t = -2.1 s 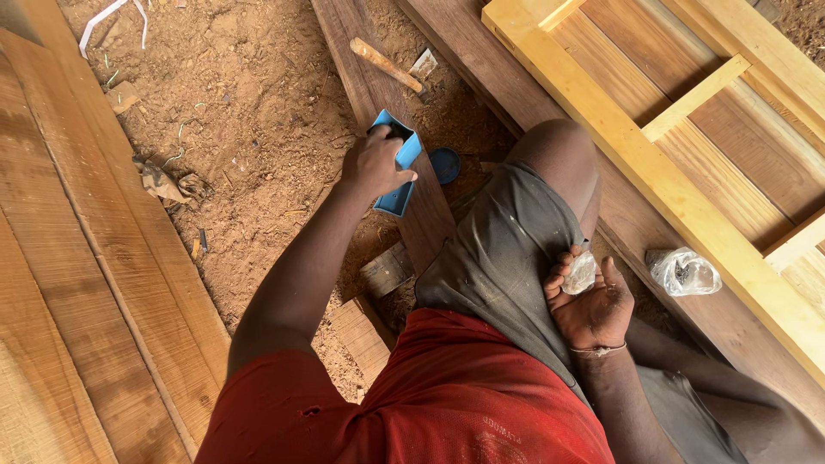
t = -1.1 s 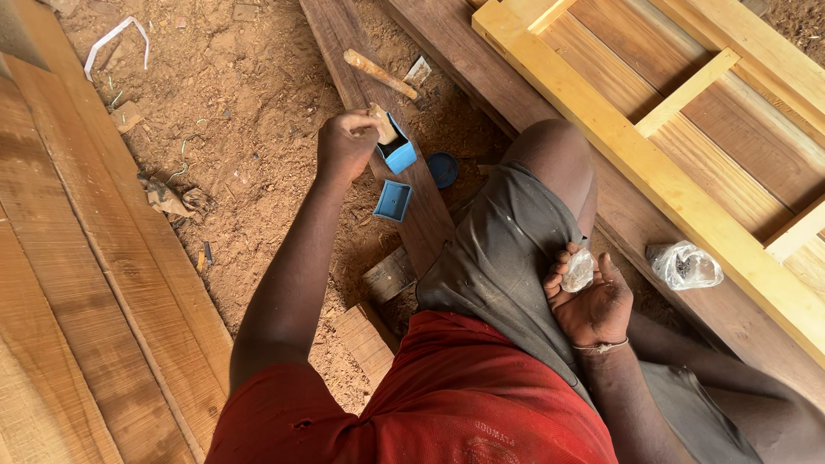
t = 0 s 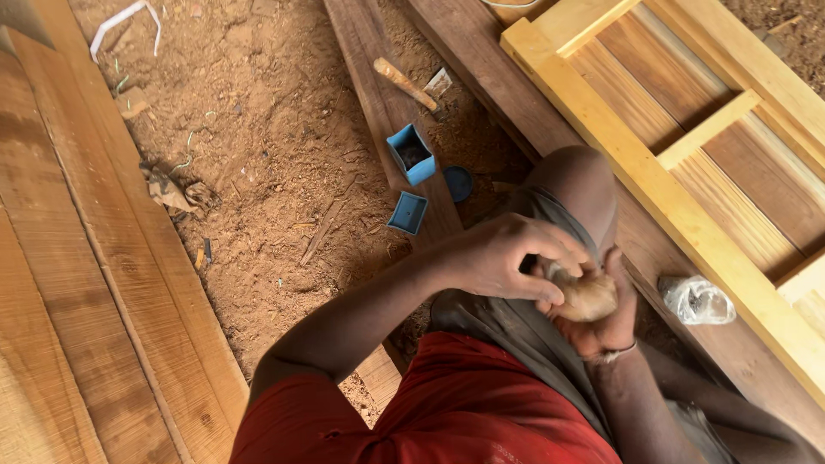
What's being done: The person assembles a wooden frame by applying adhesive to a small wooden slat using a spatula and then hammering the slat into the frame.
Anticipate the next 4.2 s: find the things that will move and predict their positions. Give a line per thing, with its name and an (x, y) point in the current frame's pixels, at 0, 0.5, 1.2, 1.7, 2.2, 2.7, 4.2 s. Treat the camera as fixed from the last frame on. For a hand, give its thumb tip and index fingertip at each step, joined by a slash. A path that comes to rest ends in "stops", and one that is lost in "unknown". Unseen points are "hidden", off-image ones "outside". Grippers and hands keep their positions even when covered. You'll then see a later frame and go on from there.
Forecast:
small whitish plastic packet: (557, 271) (550, 294) (549, 288) (553, 295) (558, 301) (562, 308) hidden
brown wrapped packet: (586, 298) (577, 317) (575, 315) (580, 321) (584, 327) (588, 333) (595, 346)
clear plastic bag of small nails: hidden hidden hidden hidden hidden (416, 149) (561, 298)
left hand: (555, 288)/(566, 271) (402, 148)/(399, 153) (403, 142)/(401, 143) unknown
right hand: (610, 255)/(561, 251) (584, 269)/(552, 278) (580, 270)/(546, 270) unknown

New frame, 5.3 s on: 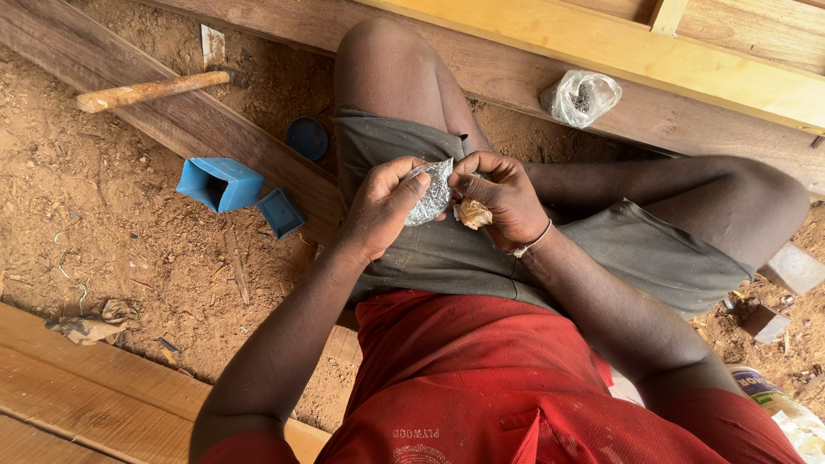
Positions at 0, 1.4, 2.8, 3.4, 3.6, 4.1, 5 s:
clear plastic bag of small nails: (429, 192) (407, 267) (407, 267) (395, 263) (392, 253) (407, 247) (410, 225)
left hand: (427, 174)/(441, 180) (385, 154)/(435, 134) (222, 175)/(216, 167) (399, 251)/(389, 244) (395, 235)/(388, 236) (395, 221)/(389, 218) (402, 225)/(395, 211)
right hand: (457, 178)/(454, 180) (418, 223)/(430, 154) (468, 165)/(467, 154) (415, 247)/(402, 238) (409, 247)/(403, 236) (414, 236)/(416, 228) (425, 240)/(417, 227)

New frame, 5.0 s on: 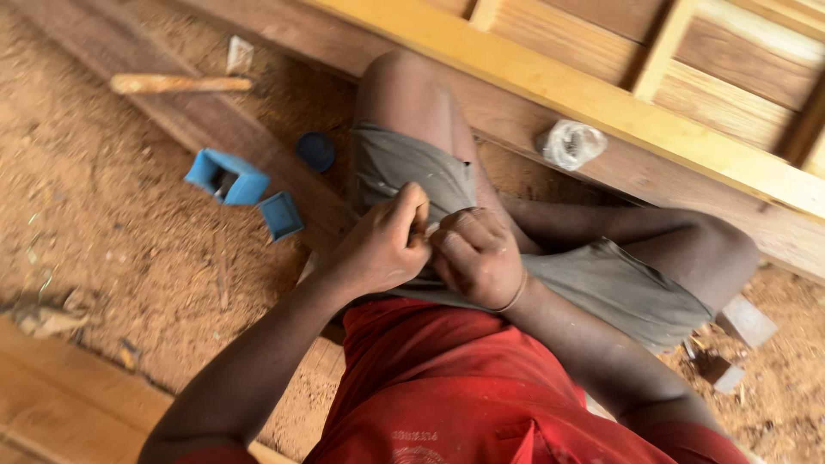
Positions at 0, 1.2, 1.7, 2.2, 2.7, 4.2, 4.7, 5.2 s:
clear plastic bag of small nails: (432, 233) (417, 234) (414, 226) (411, 243) (411, 241) (420, 226) (436, 218) (452, 218)
left hand: (419, 234)/(416, 220) (398, 222)/(398, 220) (405, 218)/(403, 216) (398, 234)/(402, 238) (410, 240)/(410, 241) (424, 209)/(405, 220) (428, 220)/(417, 224) (419, 218)/(412, 218)
right hand: (441, 250)/(437, 237) (457, 240)/(456, 238) (443, 232)/(444, 226) (421, 270)/(423, 261) (425, 237)/(426, 244) (434, 267)/(428, 250) (591, 135)/(594, 135) (568, 156)/(568, 146)

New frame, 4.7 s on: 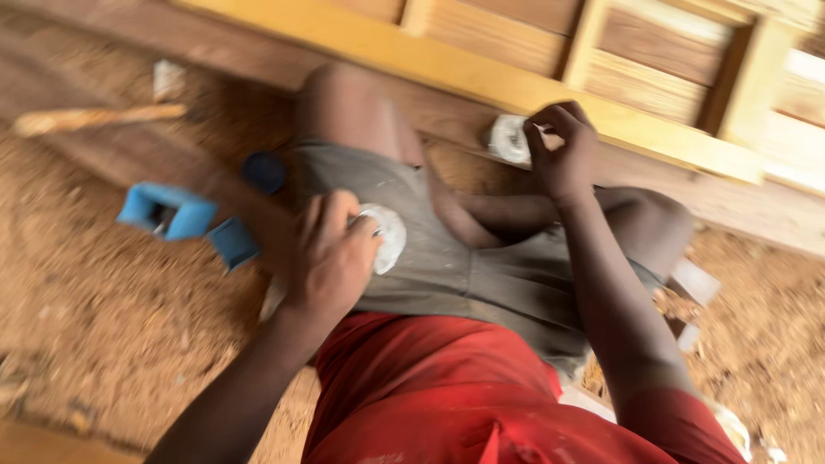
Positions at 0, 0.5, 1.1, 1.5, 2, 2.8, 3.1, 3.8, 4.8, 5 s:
clear plastic bag of small nails: (380, 237) (397, 235) (397, 253) (397, 253) (397, 253) (397, 253) (397, 253) (397, 253) (406, 252) (404, 251)
small metal nail: hidden hidden (531, 135) (463, 219) (466, 209) (472, 218) (478, 219) (478, 215) hidden hidden
left hand: (378, 235)/(367, 240) (368, 234)/(361, 235) (402, 212)/(403, 204) (456, 215)/(459, 210) (460, 213)/(454, 209) (471, 215)/(440, 199) (472, 214)/(447, 197) (474, 207)/(449, 190) (376, 251)/(384, 232) (377, 257)/(379, 233)
right hand: (525, 131)/(528, 130) (509, 150)/(508, 141) (539, 136)/(541, 137) (477, 226)/(474, 221) (468, 218)/(472, 214) (475, 234)/(474, 212) (477, 231)/(477, 213) (476, 229)/(482, 203) (529, 162)/(521, 144) (518, 160)/(512, 146)

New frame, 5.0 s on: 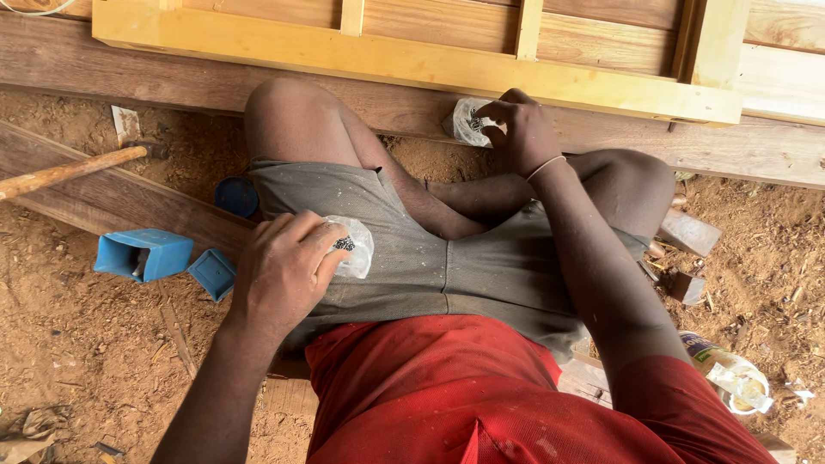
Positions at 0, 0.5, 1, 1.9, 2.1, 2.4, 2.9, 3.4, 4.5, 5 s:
wooden-handled hammer: (77, 170) (77, 170) (77, 170) (77, 170) (77, 170) (84, 148) outside (586, 131) (565, 161) (559, 160)
clear plastic bag of small nails: (348, 246) (341, 247) (38, 263) (63, 253) (84, 258) (114, 266) stops
left hand: (343, 252)/(341, 227) (347, 263)/(349, 228) (77, 239)/(75, 225) (179, 249)/(139, 246) (155, 217)/(124, 226) (106, 139)/(82, 151) outside/(2, 144) (445, 127)/(443, 132) (451, 108)/(450, 109) (427, 82)/(426, 81)
right hand: (488, 130)/(479, 116) (489, 121)/(479, 112) (496, 119)/(493, 112) (475, 121)/(480, 115) (478, 125)/(483, 117) (492, 127)/(494, 116) (470, 133)/(470, 127) (549, 130)/(550, 134) (546, 151)/(547, 158) (535, 157)/(537, 165)

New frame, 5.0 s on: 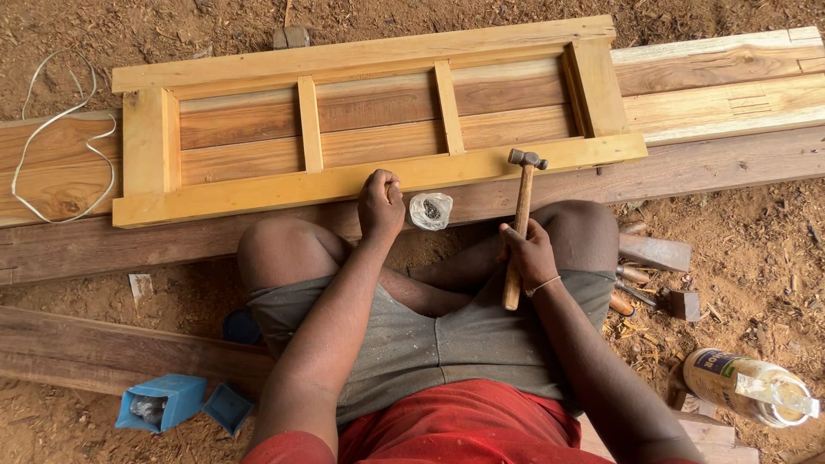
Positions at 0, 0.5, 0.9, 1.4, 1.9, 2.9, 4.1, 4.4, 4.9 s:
wooden-handled hammer: (522, 222) (514, 228) (514, 234) (515, 208) (504, 175) (526, 54) (486, 57) stops
small metal nail: hidden hidden hidden hidden (442, 76) (444, 50) stops
left hand: (395, 183)/(393, 182) (388, 172)/(387, 171) (383, 169)/(387, 165) (397, 148)/(397, 145) (436, 78)/(437, 72) (437, 48)/(432, 47) stops
right hand: (501, 223)/(506, 229) (494, 234)/(500, 236) (495, 236)/(500, 238) (496, 231)/(506, 215) (491, 224)/(493, 223) (516, 118)/(528, 101) (501, 111)/(510, 81) stops

